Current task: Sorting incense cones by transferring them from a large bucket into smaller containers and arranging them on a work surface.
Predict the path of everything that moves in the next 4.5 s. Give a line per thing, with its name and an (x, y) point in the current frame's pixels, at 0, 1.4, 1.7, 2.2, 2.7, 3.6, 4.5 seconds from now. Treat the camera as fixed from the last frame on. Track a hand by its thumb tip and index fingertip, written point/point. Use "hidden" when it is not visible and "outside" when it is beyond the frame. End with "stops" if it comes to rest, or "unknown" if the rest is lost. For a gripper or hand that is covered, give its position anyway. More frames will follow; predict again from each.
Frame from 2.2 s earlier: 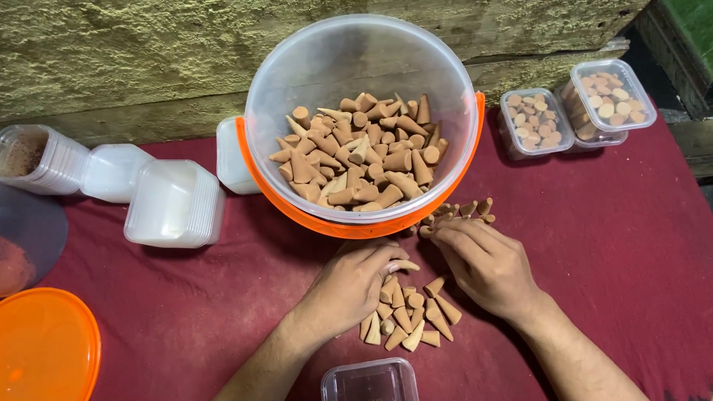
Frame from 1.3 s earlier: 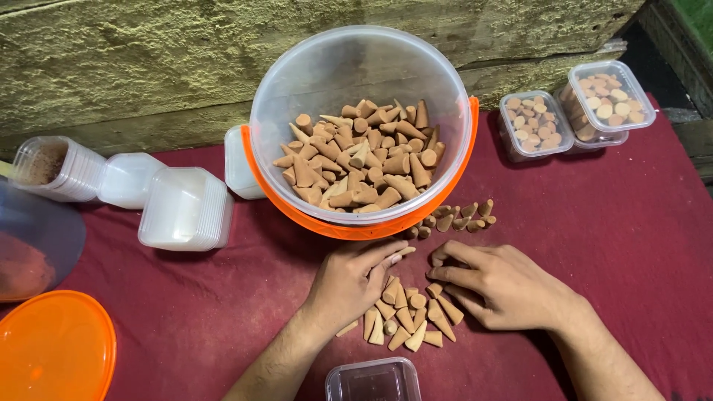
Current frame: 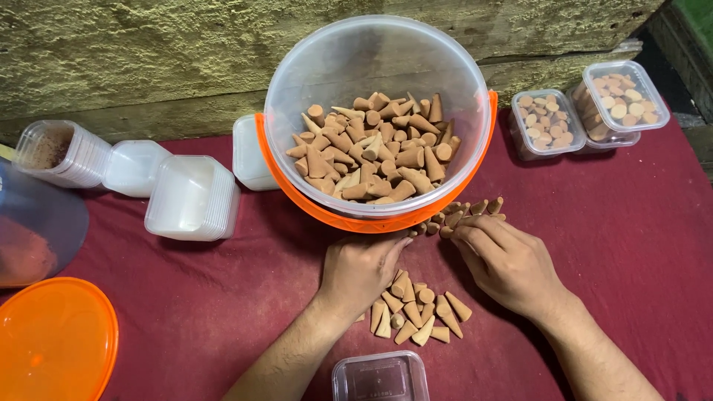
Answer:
tan incense cone: (426, 295) (428, 295) (442, 294) (496, 224) (462, 234) stops
tan incense cone: hidden hidden hidden (451, 305) (451, 305) (453, 303) (488, 231)
left hand: (406, 240)/(399, 248) (419, 274)/(396, 278) (419, 285)/(395, 287) (413, 283)/(399, 286) (409, 277)/(407, 278) (417, 285)/(410, 283) (414, 274)/(417, 272)
right hand: (461, 238)/(455, 239) (428, 305)/(425, 292) (438, 302)/(436, 292) (493, 235)/(511, 214) (468, 237)/(470, 234) (452, 318)/(440, 291) (495, 241)/(491, 222)

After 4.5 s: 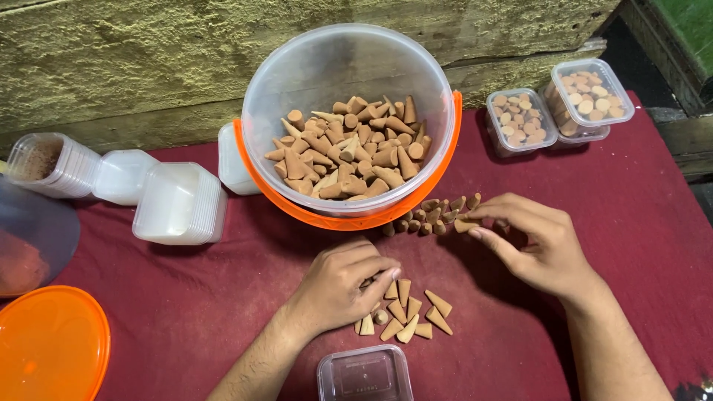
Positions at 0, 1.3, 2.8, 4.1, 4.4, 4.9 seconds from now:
tan incense cone: (439, 303) (434, 297) (414, 238) stops
left hand: (396, 270)/(398, 268) (382, 239)/(379, 239) (392, 241)/(402, 238) (389, 250)/(388, 251) (393, 271)/(380, 273) (386, 285)/(379, 277)
right hand: (472, 235)/(467, 217) (427, 308)/(430, 288) (421, 241)/(419, 251) (412, 302)/(401, 290) (423, 299)/(404, 280) (437, 252)/(433, 243)

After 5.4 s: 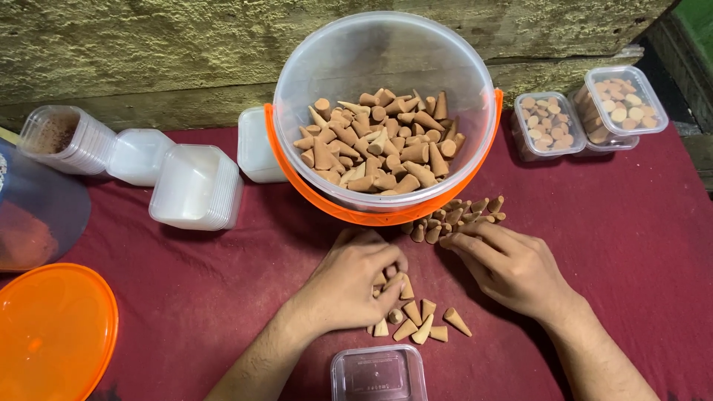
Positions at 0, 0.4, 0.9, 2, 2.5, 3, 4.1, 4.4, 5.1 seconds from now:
long tan incense cone: (457, 321) (458, 322) (450, 306) (461, 241) stops
tan incense cone: (407, 287) (407, 287) (407, 287) (407, 287) (407, 287) (429, 279) (475, 242) stops
left hand: (399, 283)/(401, 277) (401, 246)/(397, 235) (393, 236)/(384, 239) (377, 244)/(377, 238) (372, 252)/(370, 263) (390, 243)/(400, 233) (417, 262)/(407, 253) (425, 270)/(414, 265) (437, 285)/(439, 285)
right hand: (456, 249)/(452, 241) (449, 322)/(457, 297) (449, 313)/(469, 305) (470, 251)/(469, 234) (443, 298)/(416, 289) (442, 290)/(431, 278) (483, 251)/(484, 243) (482, 256)/(485, 242) (438, 304)/(454, 292)

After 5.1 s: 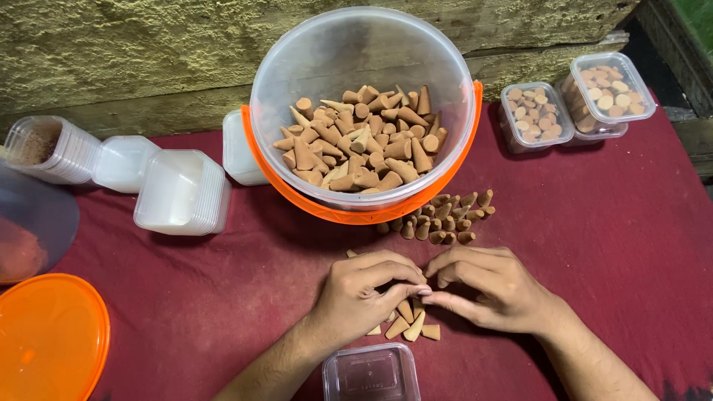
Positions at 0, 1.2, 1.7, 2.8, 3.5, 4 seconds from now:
tan incense cone: (404, 311) (404, 311) (404, 311) (539, 212) (489, 225) (486, 224)
left hand: (424, 284)/(426, 284) (421, 305)/(386, 301) (424, 284)/(378, 287) (405, 261)/(389, 267) (387, 246)/(389, 233) (390, 243)/(390, 225)
right hand: (425, 303)/(442, 290) (481, 244)/(481, 230) (434, 314)/(421, 290) (528, 228)/(546, 201) (493, 232)/(493, 223) (493, 231)/(494, 219)

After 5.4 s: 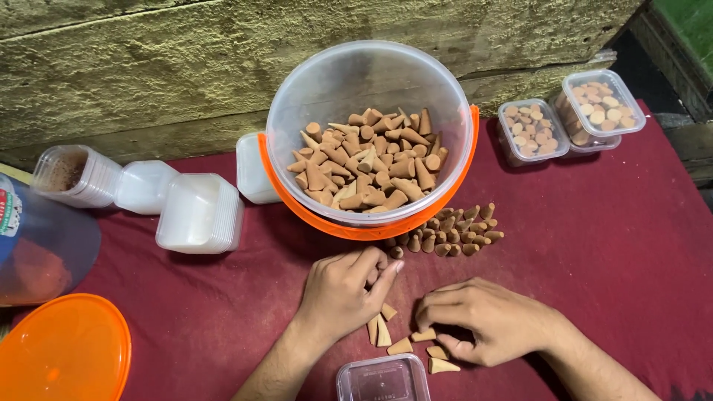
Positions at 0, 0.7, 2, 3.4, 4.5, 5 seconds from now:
short tan incense cone: (437, 352) (437, 352) (438, 353) (443, 264) (431, 261) (428, 260)
tan incense cone: (423, 334) (424, 287) hidden hidden hidden hidden
tan incense cone: hidden (370, 282) (393, 276) hidden hidden hidden
left hand: (399, 265)/(381, 273) (384, 285)/(366, 285) (397, 284)/(379, 287) (418, 264)/(424, 257) (415, 270)/(412, 266) (403, 301)/(384, 296)
right hand: (432, 341)/(426, 338) (444, 286)/(424, 286) (429, 349)/(417, 339) (450, 269)/(451, 266) (444, 270)/(440, 255) (440, 311)/(429, 304)

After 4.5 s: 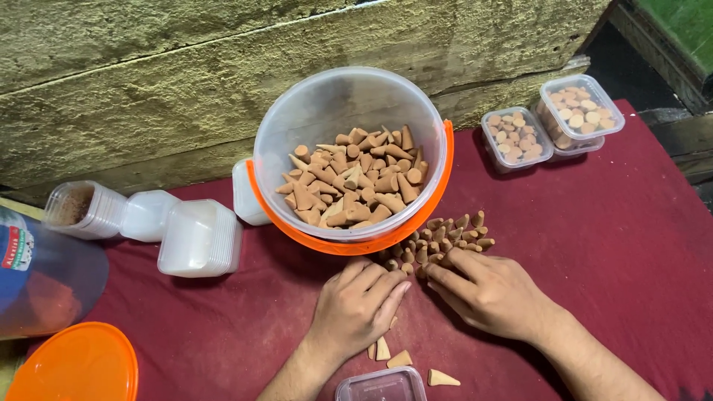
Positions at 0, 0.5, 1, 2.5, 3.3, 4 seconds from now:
pale incense cone: (442, 379) (442, 379) (436, 360) (447, 271) stops
tan incense cone: (399, 359) (399, 359) (399, 359) (399, 359) (399, 359) (422, 331)
slim pale incense cone: (382, 349) (382, 349) (382, 349) (382, 349) (382, 349) (388, 317)
tan incense cone: hidden hidden (386, 317) (374, 285) (372, 285) (365, 278)
left hand: (405, 281)/(402, 277) (396, 313)/(378, 309) (397, 320)/(378, 320) (372, 274)/(362, 261) (373, 272)/(359, 273) (376, 283)/(366, 279)
right hand: (436, 279)/(430, 265) (432, 320)/(421, 314) (438, 368)/(437, 359) (448, 291)/(445, 281) (417, 349)/(388, 343) (424, 347)/(425, 335)

